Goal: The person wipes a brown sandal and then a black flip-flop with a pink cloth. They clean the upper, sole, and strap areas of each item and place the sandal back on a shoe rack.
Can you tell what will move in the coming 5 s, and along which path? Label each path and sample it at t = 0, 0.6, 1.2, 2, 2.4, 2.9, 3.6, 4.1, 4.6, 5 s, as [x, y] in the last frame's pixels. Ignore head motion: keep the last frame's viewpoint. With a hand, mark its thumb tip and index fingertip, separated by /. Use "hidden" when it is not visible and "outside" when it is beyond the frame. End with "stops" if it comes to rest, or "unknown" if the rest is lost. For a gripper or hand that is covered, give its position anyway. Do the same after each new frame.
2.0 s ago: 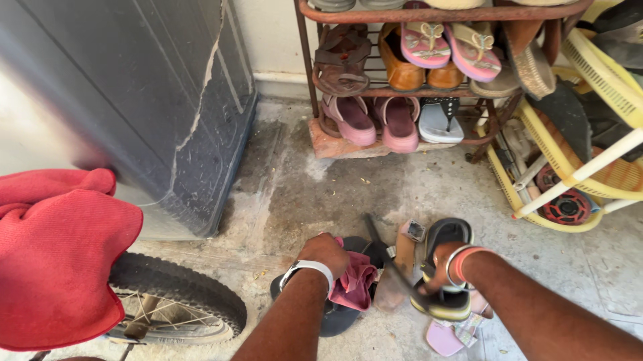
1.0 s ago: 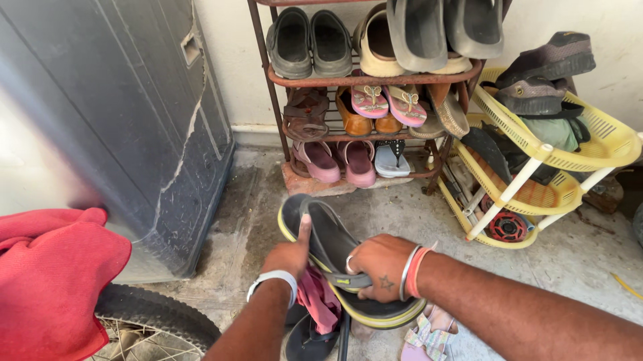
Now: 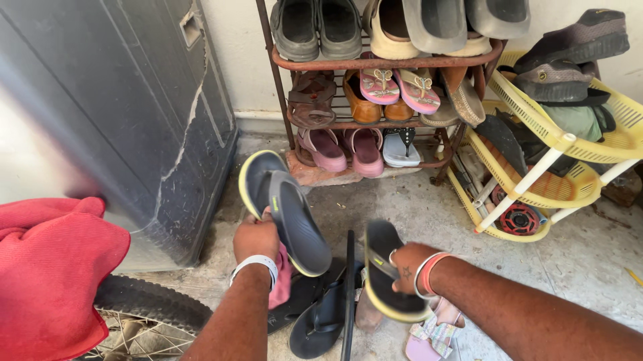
pink cloth: [280, 278] [298, 272] [329, 218] [420, 197] [412, 146] [356, 185] [352, 181] [368, 179] [349, 235] [360, 219]
black flip-flop with yellow rim: [286, 213] [331, 219] [361, 140] [337, 152] [340, 169] [319, 133] [332, 110] [362, 159] [316, 153] [357, 173]
black flip-flop with yellow rim: [390, 273] [390, 290] outside stops
left hand: [268, 211]/[267, 220] [308, 210]/[306, 218] [321, 115]/[331, 143] [293, 125]/[319, 148] [302, 146]/[319, 158] [289, 124]/[305, 138] [307, 122]/[320, 132] [339, 156]/[349, 170] [283, 147]/[299, 160] [327, 167]/[338, 181]
right hand: [398, 289]/[403, 271] [388, 263]/[383, 237] [382, 217]/[370, 188] [406, 176]/[389, 161] [408, 142]/[419, 125] [373, 224]/[360, 166] [362, 210]/[368, 182] [379, 189]/[383, 168] [368, 244]/[372, 220] [376, 220]/[380, 208]

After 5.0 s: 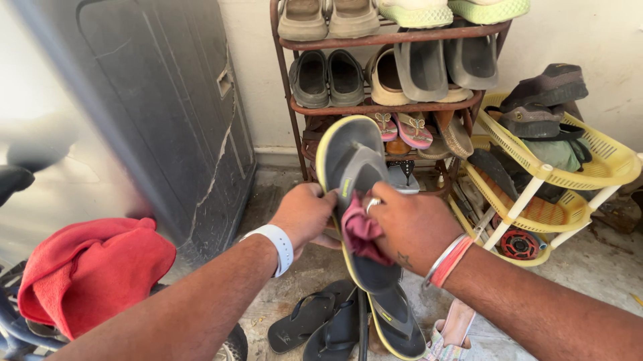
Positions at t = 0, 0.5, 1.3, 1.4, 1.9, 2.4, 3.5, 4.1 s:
pink cloth: [362, 231] [409, 165] [392, 181] [398, 182] [406, 223] [413, 197] [377, 208] [387, 198]
black flip-flop with yellow rim: [360, 196] [341, 213] [364, 235] [364, 241] [351, 217] [363, 207] [350, 240] [354, 243]
left hand: [336, 191]/[345, 202] [317, 199]/[328, 199] [342, 209]/[339, 218] [348, 206]/[350, 215] [339, 185]/[331, 193] [345, 182]/[339, 192] [349, 205]/[338, 204] [361, 207]/[345, 206]
right hand: [374, 231]/[377, 222] [411, 177]/[418, 132] [400, 200]/[391, 173] [394, 196]/[400, 182] [396, 204]/[401, 209] [407, 182]/[423, 175] [392, 210]/[361, 196] [396, 196]/[379, 186]

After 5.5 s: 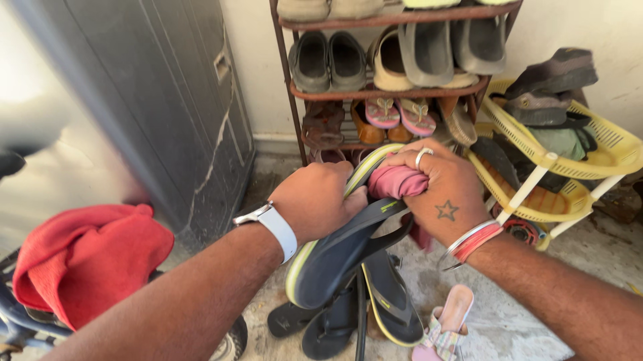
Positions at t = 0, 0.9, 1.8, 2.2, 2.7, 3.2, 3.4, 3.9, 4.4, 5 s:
pink cloth: [398, 183] [495, 131] [345, 211] [331, 229] [316, 254] [332, 250] [331, 254] [334, 258] [339, 238] [339, 241]
black flip-flop with yellow rim: [344, 233] [343, 211] [335, 206] [322, 197] [297, 178] [311, 181] [305, 188] [311, 184] [312, 175] [300, 173]
left hand: [362, 196]/[341, 187] [320, 138]/[365, 162] [298, 142]/[349, 157] [288, 148]/[335, 160] [276, 122]/[276, 133] [289, 136]/[287, 142] [284, 135]/[288, 146] [293, 139]/[288, 147] [291, 132]/[288, 141] [272, 126]/[280, 132]
right hand: [406, 186]/[389, 160] [522, 89]/[546, 66] [325, 242]/[343, 177] [339, 251]/[345, 235] [324, 287]/[302, 249] [336, 275]/[317, 246] [336, 277]/[318, 245] [344, 284]/[324, 253] [343, 264]/[331, 220] [340, 268]/[324, 234]

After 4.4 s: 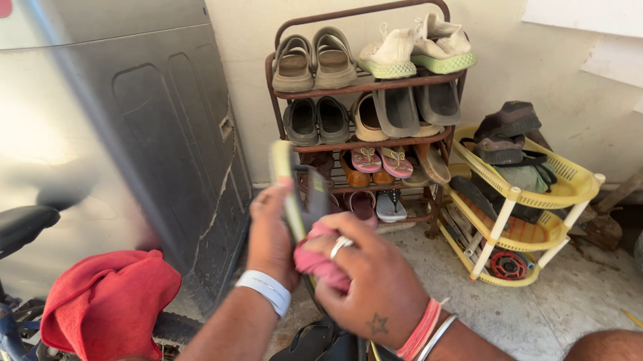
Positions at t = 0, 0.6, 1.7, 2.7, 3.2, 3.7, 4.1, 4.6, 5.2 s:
pink cloth: [320, 260] [319, 261] [328, 257] [345, 256] [334, 260] [343, 262] [356, 234] stops
black flip-flop with yellow rim: [300, 214] [291, 212] [314, 219] [321, 225] [295, 218] [316, 221] [326, 221] [306, 208] [305, 215]
left hand: [282, 180]/[281, 187] [268, 176]/[274, 181] [296, 188]/[335, 200] [302, 190]/[340, 202] [270, 193]/[306, 192] [293, 200]/[321, 203] [298, 197]/[328, 198] [280, 201]/[297, 206] [278, 207]/[297, 211]
right hand: [324, 281]/[313, 245] [322, 283]/[307, 255] [325, 277]/[311, 250] [343, 268]/[329, 244] [335, 271]/[330, 249] [341, 278]/[338, 256] [345, 244]/[346, 217] [351, 242]/[346, 219] [349, 246]/[339, 226]

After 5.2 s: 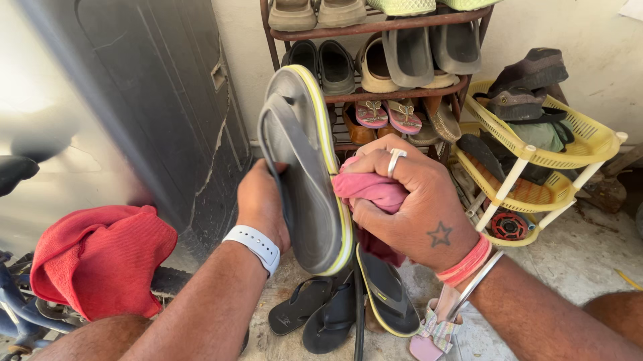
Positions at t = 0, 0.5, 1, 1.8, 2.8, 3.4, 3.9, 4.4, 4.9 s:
pink cloth: [369, 193] [360, 193] [359, 197] [400, 173] [361, 174] [357, 179] [353, 188] [404, 151] [397, 160]
black flip-flop with yellow rim: [306, 170] [314, 180] [318, 182] [342, 178] [345, 200] [341, 200] [340, 208] [356, 202] [346, 195]
left hand: [277, 161]/[298, 165] [280, 165]/[304, 170] [280, 164]/[304, 174] [303, 153]/[312, 157] [341, 192]/[345, 156] [345, 194]/[344, 160] [346, 182]/[342, 159] [352, 183]/[337, 171] [343, 166]/[327, 164]
right hand: [357, 201]/[346, 179] [350, 206]/[342, 184] [354, 207]/[346, 180] [386, 156]/[398, 134] [367, 185]/[357, 156] [358, 192]/[349, 161] [353, 196]/[347, 168] [383, 152]/[390, 130] [381, 166]/[383, 140]

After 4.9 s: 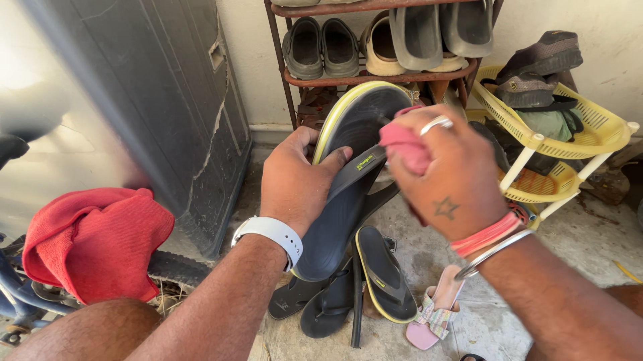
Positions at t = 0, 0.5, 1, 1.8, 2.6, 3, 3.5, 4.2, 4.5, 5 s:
pink cloth: [406, 146] [392, 151] [416, 137] [418, 136] [454, 122] [462, 157] [461, 174] [454, 105] [429, 125] [347, 169]
black flip-flop with yellow rim: [350, 183] [351, 184] [362, 198] [370, 199] [399, 219] [379, 208] [363, 173] [363, 170] [352, 166] [314, 146]
left hand: [348, 152]/[330, 150] [353, 154]/[334, 150] [378, 171]/[364, 152] [381, 168]/[370, 162] [405, 166]/[393, 176] [377, 154]/[374, 168] [327, 131]/[344, 149] [334, 126]/[349, 144] [314, 123]/[339, 136] [282, 115]/[310, 116]
right hand: [389, 152]/[392, 124] [378, 163]/[381, 133] [405, 142]/[405, 120] [403, 140]/[404, 124] [435, 133]/[431, 110] [435, 143]/[441, 121] [453, 112]/[446, 111] [430, 108]/[470, 64] [416, 125]/[436, 78] [337, 207]/[330, 159]

